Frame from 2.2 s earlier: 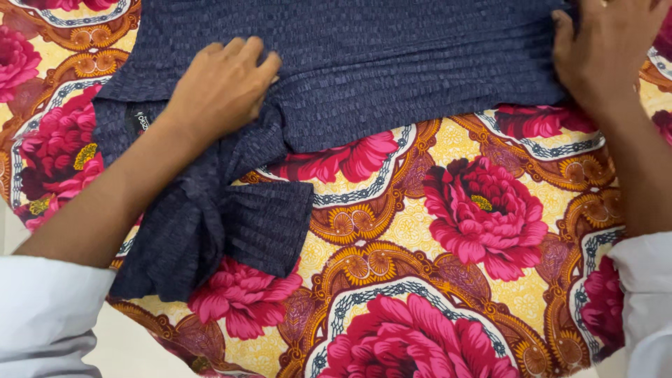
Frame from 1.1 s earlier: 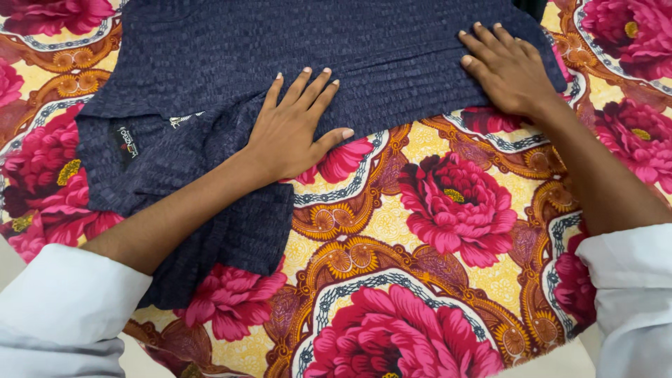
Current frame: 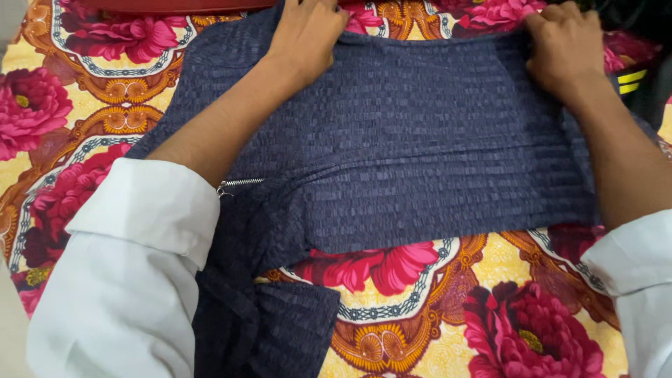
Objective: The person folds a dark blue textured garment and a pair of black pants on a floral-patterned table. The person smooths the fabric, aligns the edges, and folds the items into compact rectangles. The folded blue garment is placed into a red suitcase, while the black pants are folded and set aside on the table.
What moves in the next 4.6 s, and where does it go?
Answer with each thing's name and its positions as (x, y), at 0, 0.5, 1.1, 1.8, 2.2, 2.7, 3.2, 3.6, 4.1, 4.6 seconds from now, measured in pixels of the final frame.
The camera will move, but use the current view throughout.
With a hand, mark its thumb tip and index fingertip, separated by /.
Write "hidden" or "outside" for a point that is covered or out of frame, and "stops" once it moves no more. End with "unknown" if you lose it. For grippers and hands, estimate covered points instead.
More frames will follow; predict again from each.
dark blue textured zip-neck shirt: (341, 152) (354, 151) (342, 172) (357, 153) (373, 145) (355, 149) (313, 165) (333, 170) (320, 166) (331, 162)
left hand: (326, 39)/(337, 22) (304, 66)/(310, 54) (298, 144)/(303, 132) (384, 99)/(388, 82) (384, 116)/(359, 69) (350, 126)/(316, 75) (245, 117)/(260, 106) (211, 103)/(206, 78) (215, 107)/(204, 77) (225, 75)/(204, 32)
right hand: (536, 50)/(533, 34) (634, 71)/(626, 60) outside (446, 89)/(439, 63) (474, 100)/(467, 68) (540, 95)/(545, 62) (434, 121)/(444, 105) (298, 77)/(321, 86) (260, 49)/outside (281, 60)/outside

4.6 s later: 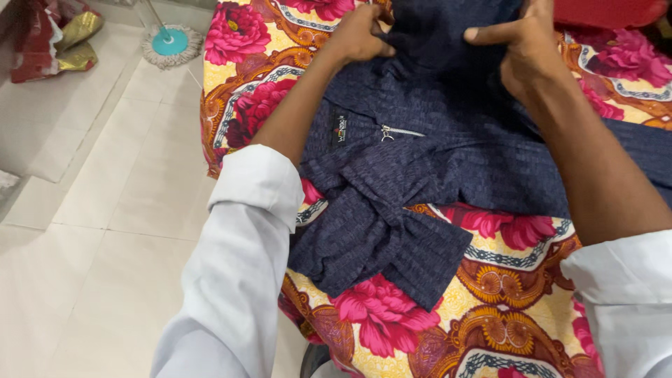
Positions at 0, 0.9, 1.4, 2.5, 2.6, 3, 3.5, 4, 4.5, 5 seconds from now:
dark blue textured zip-neck shirt: (467, 147) (442, 163) (467, 155) (471, 159) (474, 161) (477, 155) (477, 152) (476, 156) (476, 151) (475, 158)
left hand: (390, 49)/(386, 8) (330, 70)/(354, 64) (403, 99)/(405, 74) (360, 83)/(351, 58) (353, 89)/(353, 60) (351, 94)/(357, 73) (349, 88)/(353, 71) (351, 56)/(353, 45) (325, 48)/(329, 40) (402, 90)/(404, 60)
right hand: (472, 46)/outside (452, 169)/(434, 146) (478, 104)/(468, 59) (456, 102)/(458, 79) (473, 87)/(457, 79) (476, 67)/(489, 60) (583, 79)/(591, 71) (503, 110)/(508, 91) (496, 85)/(498, 78) (452, 115)/(446, 85)

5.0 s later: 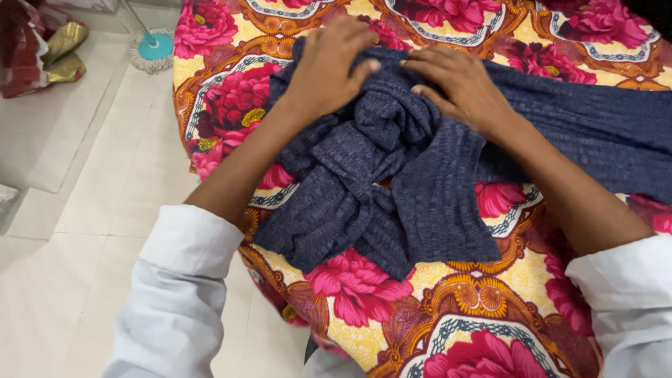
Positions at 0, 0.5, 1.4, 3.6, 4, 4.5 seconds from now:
dark blue textured zip-neck shirt: (446, 131) (438, 126) (441, 125) (431, 121) (435, 124) (434, 127)
left hand: (370, 70)/(369, 40) (354, 85)/(358, 72) (351, 65)/(341, 43) (356, 66)/(354, 44) (343, 60)/(335, 41) (342, 60)/(331, 37)
right hand: (420, 90)/(412, 61) (452, 108)/(438, 87) unknown

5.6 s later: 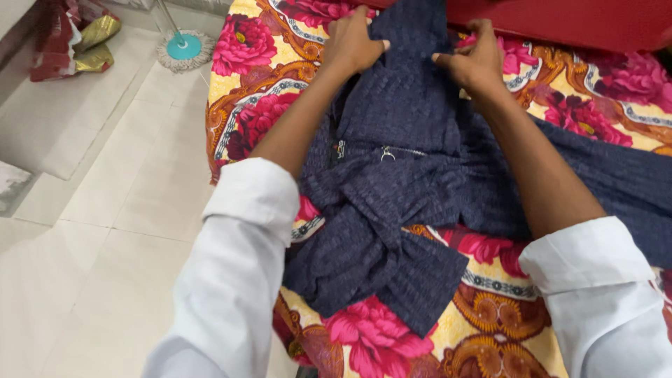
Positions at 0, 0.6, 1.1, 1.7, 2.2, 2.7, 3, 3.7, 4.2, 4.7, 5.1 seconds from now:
dark blue textured zip-neck shirt: (467, 173) (471, 176) (471, 169) (471, 175) (467, 186) (462, 193) (467, 181) stops
left hand: (386, 46)/(366, 10) (387, 18)/outside (394, 34)/(388, 34) (385, 63)/(379, 63) (393, 88)/(385, 78) (362, 123)/(359, 116) (375, 93)/(369, 79) (413, 40)/(394, 17) (393, 37)/(385, 19) (384, 35)/(379, 39) (395, 53)/(385, 46)
right hand: (435, 62)/(471, 26) (451, 36)/(475, 2) (451, 29)/outside (456, 78)/(451, 54) (451, 144)/(451, 110) (442, 174)/(446, 150) (452, 108)/(463, 95) (444, 38)/(445, 13) (442, 48)/(454, 44) (451, 66)/(450, 42) (450, 71)/(466, 44)

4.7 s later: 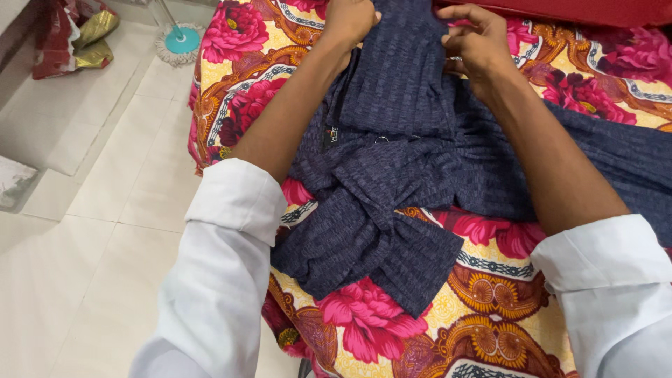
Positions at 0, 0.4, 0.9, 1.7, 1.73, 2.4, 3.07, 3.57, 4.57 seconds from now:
dark blue textured zip-neck shirt: (467, 158) (463, 156) (459, 151) (431, 171) (428, 178) (472, 187) (449, 186) (452, 159) (455, 168)
left hand: (376, 12)/(370, 16) (386, 29)/(375, 22) (373, 110)/(379, 79) (351, 182)/(351, 152) (353, 194)/(352, 157) (400, 251)/(431, 218) (365, 229)/(380, 172) (340, 130)/(341, 104) (370, 138)/(344, 102)
right hand: (444, 41)/(443, 16) (442, 45)/(458, 16) (423, 105)/(424, 57) (447, 190)/(437, 165) (443, 198)/(434, 170) (422, 264)/(427, 228) (458, 193)/(448, 185) (443, 58)/(439, 46) (444, 95)/(440, 89)

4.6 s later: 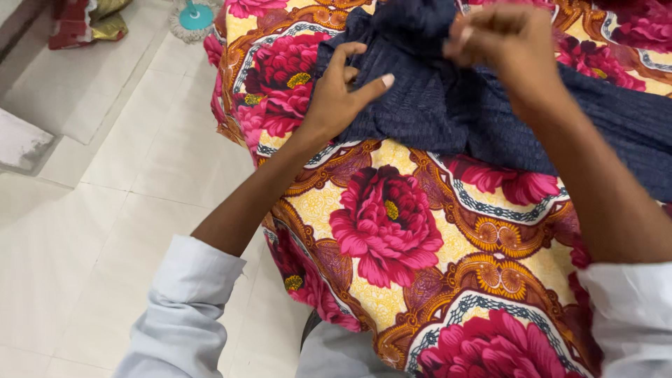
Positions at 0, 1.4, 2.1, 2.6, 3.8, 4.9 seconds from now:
dark blue textured zip-neck shirt: (467, 110) (476, 125) (478, 111) (484, 110) (473, 99) (478, 127)
left hand: (388, 82)/(364, 51) (378, 55)/(369, 19) (396, 18)/outside outside (395, 4)/outside (417, 47)/(421, 32)
right hand: (461, 35)/(458, 30) (431, 63)/(448, 44) (468, 21)/(480, 32) outside (457, 25)/(458, 34) (442, 106)/(445, 92)

